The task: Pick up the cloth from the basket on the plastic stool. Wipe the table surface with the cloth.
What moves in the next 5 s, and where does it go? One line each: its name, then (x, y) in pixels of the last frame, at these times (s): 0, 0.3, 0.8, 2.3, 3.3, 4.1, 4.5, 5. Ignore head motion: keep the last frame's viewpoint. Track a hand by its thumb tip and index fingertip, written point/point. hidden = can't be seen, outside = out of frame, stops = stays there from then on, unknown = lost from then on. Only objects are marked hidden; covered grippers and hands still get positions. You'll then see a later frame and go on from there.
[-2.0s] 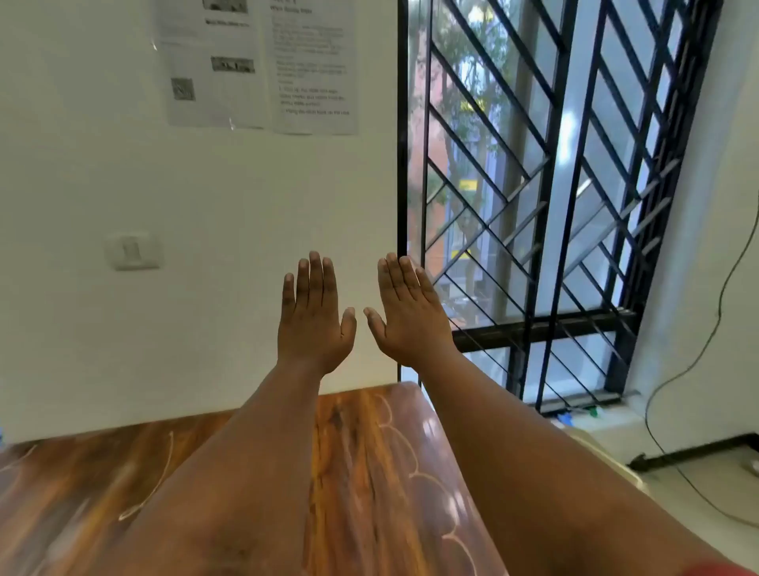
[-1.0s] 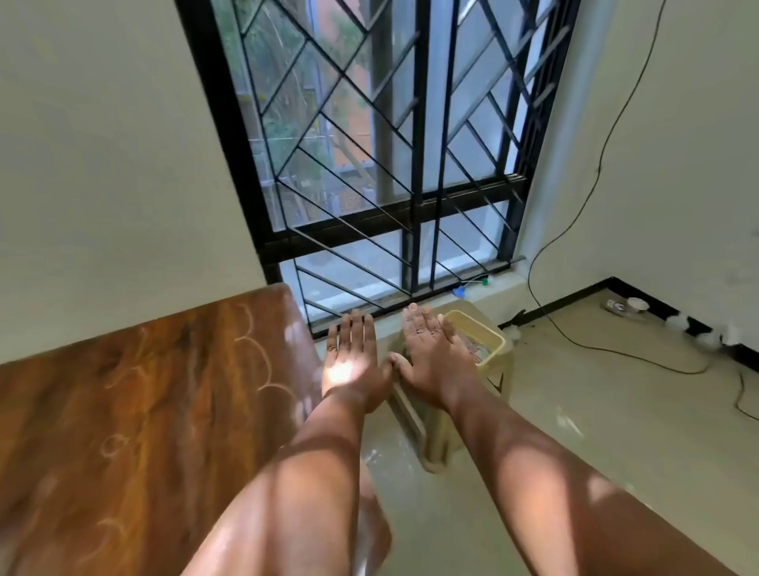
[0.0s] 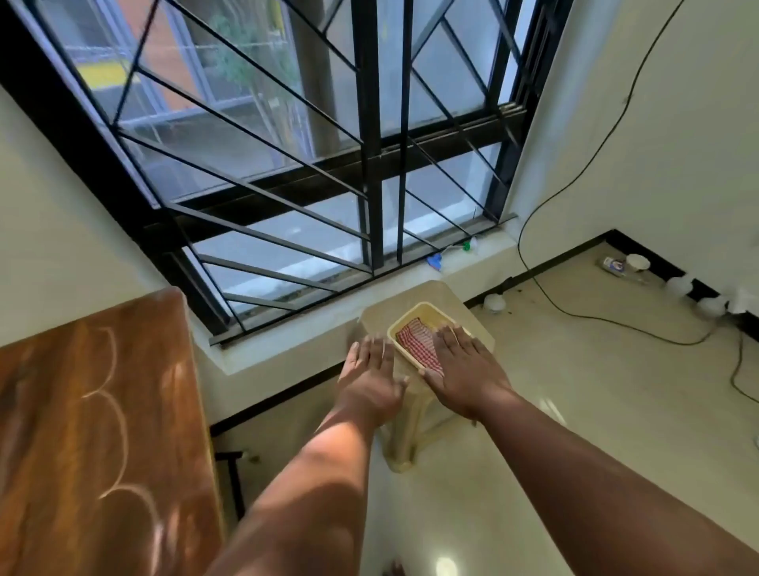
red and white checkered cloth: (421, 344) (421, 344) (421, 344) (412, 337) outside outside outside outside
left hand: (406, 370)/(388, 333) (401, 372)/(384, 341) (419, 348)/(402, 325) (408, 335)/(389, 311) outside outside outside outside
right hand: (423, 364)/(437, 325) (418, 357)/(429, 331) (428, 349)/(431, 329) (431, 338)/(419, 323) outside outside outside outside

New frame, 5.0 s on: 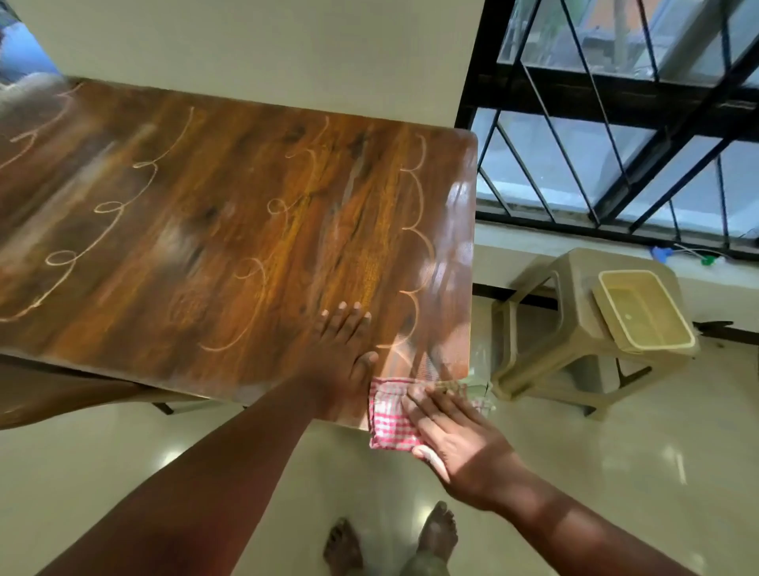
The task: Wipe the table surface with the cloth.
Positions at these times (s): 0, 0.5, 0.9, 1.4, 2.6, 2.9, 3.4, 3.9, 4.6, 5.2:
red and white checkered cloth: (415, 413) (410, 415) (420, 344) (410, 401) (433, 265) (430, 306) (435, 235) (424, 318) (434, 253) (441, 174)
left hand: (370, 349)/(368, 308) (359, 338)/(363, 300) (357, 340)/(360, 302) (356, 341)/(361, 304) (377, 263)/(372, 253) (390, 237)/(386, 210) (387, 236)/(385, 210) (385, 234)/(384, 210) (387, 234)/(384, 208) (396, 190)/(391, 176)
right hand: (418, 444)/(411, 403) (410, 445)/(402, 410) (402, 358)/(400, 320) (402, 427)/(388, 382) (425, 278)/(428, 249) (425, 334)/(419, 309) (426, 249)/(424, 221) (418, 331)/(410, 322) (420, 273)/(421, 243) (429, 184)/(427, 164)

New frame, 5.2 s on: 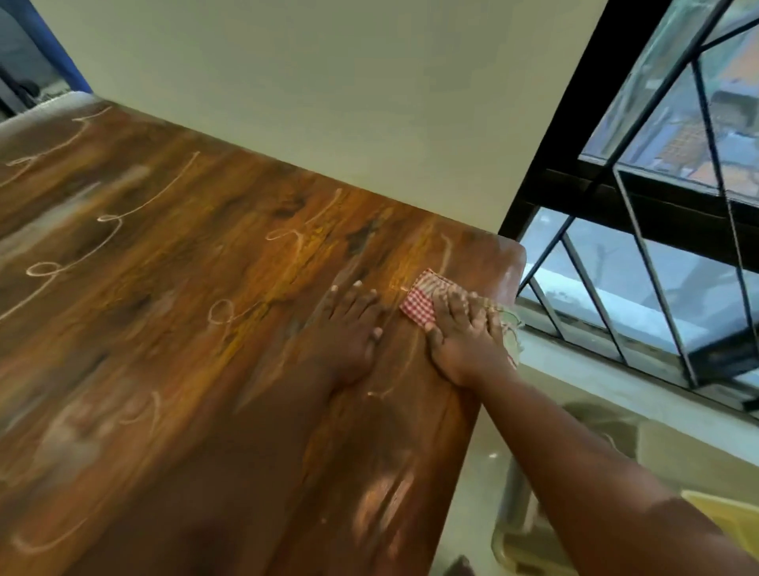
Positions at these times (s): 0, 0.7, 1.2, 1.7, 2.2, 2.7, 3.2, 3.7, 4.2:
red and white checkered cloth: (454, 311) (484, 248) (481, 276) (482, 244) (477, 245) (485, 246) (463, 238) (453, 238) (434, 229)
left hand: (379, 326)/(382, 298) (392, 288)/(390, 256) (392, 288)/(390, 256) (393, 287)/(390, 255) (392, 287)/(390, 255) (392, 286)/(389, 254) (392, 287)/(390, 255) (391, 287)/(389, 255) (389, 289)/(382, 255)
right hand: (431, 323)/(439, 290) (470, 258)/(476, 231) (477, 298)/(477, 265) (472, 256)/(471, 231) (451, 251)/(449, 227) (474, 259)/(467, 233) (435, 243)/(433, 219) (423, 242)/(424, 220) (407, 230)/(411, 212)

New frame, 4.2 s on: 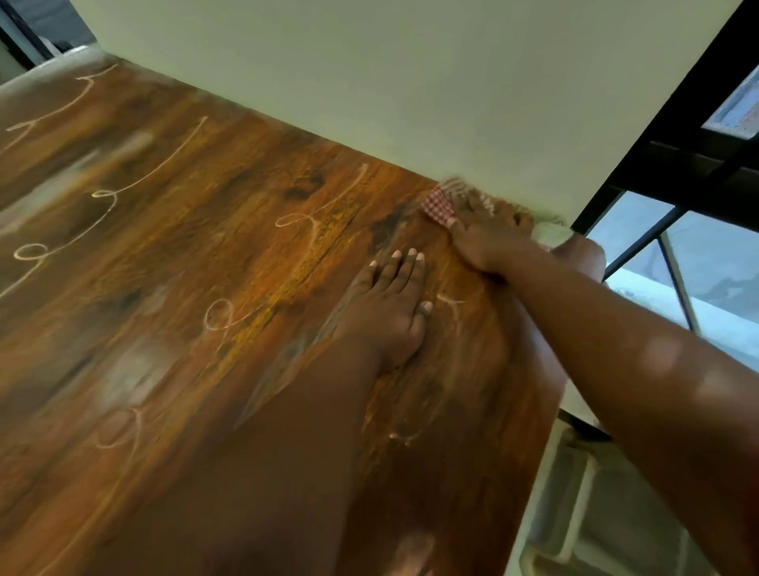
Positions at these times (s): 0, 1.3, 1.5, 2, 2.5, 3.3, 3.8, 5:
red and white checkered cloth: (486, 217) (471, 309) (432, 415) (448, 361) (457, 326) outside outside outside
left hand: (427, 296)/(420, 251) (377, 358)/(386, 300) (369, 355)/(383, 298) (375, 351)/(385, 292) (378, 344)/(381, 292) (348, 459)/(367, 390) (349, 459)/(366, 389) (338, 499)/(363, 397)
right hand: (452, 218)/(457, 193) (423, 304)/(446, 273) (367, 402)/(394, 353) (390, 347)/(414, 308) (404, 320)/(427, 284) outside/(297, 524) outside outside

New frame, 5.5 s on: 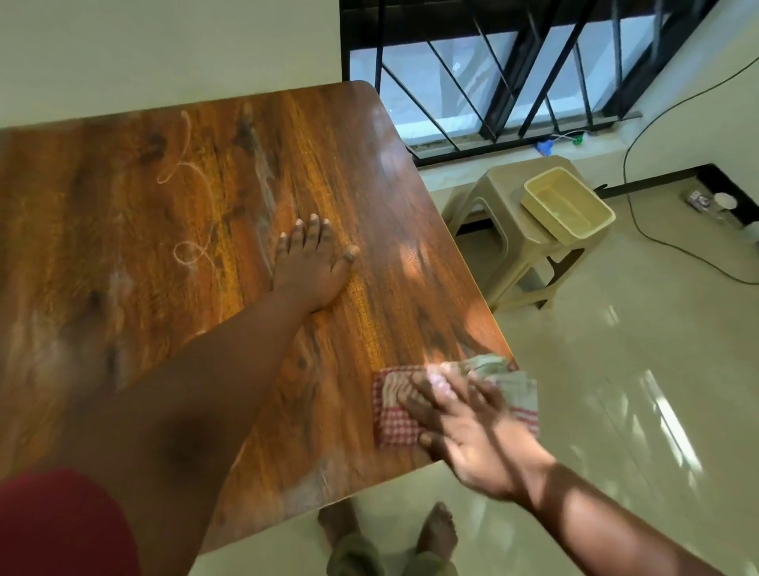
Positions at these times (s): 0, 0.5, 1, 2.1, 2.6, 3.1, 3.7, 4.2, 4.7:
red and white checkered cloth: (452, 404) (411, 441) (478, 392) (359, 413) (344, 417) (308, 314) (293, 258) (293, 259) (272, 203)
left hand: (352, 249)/(324, 221) (361, 303)/(325, 258) (340, 337)/(304, 294) (206, 311)/(194, 276) (153, 307)/(137, 277) (150, 305)/(133, 274) (151, 262)/(136, 251) (146, 243)/(113, 217) (146, 240)/(112, 213)
right hand: (432, 432)/(413, 401) (379, 490)/(359, 469) (456, 417)/(437, 396) (322, 454)/(304, 411) (307, 451)/(294, 414) (274, 347)/(258, 313) (259, 281)/(244, 252) (263, 288)/(249, 259) (241, 225)/(229, 198)

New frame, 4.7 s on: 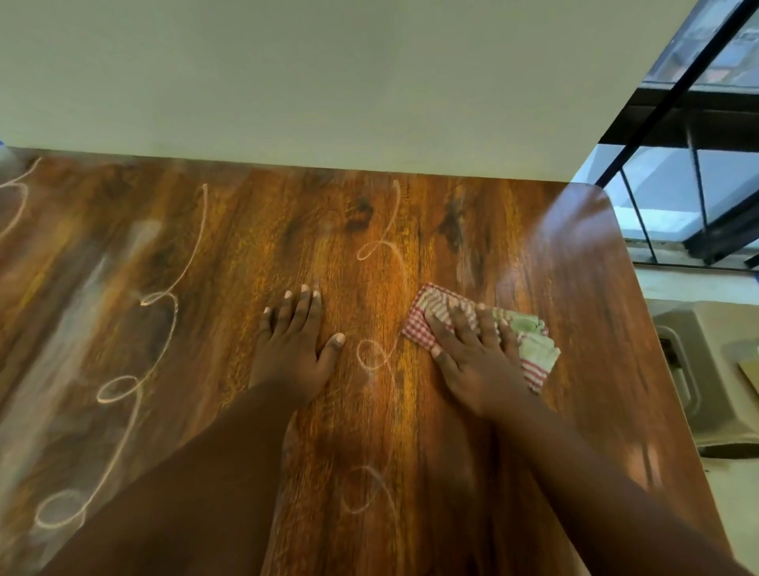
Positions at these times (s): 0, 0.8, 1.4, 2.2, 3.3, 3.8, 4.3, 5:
red and white checkered cloth: (479, 336) (474, 254) (463, 197) (468, 194) (398, 188) (392, 208) (391, 204) (396, 196)
left hand: (337, 331)/(313, 288) (340, 303)/(321, 265) stops
right hand: (437, 348)/(432, 311) (436, 263)/(432, 235) (429, 204)/(425, 185) (433, 197)/(431, 178) (366, 198)/(360, 179) (362, 216)/(353, 198) (357, 214)/(351, 195) (363, 205)/(359, 184)

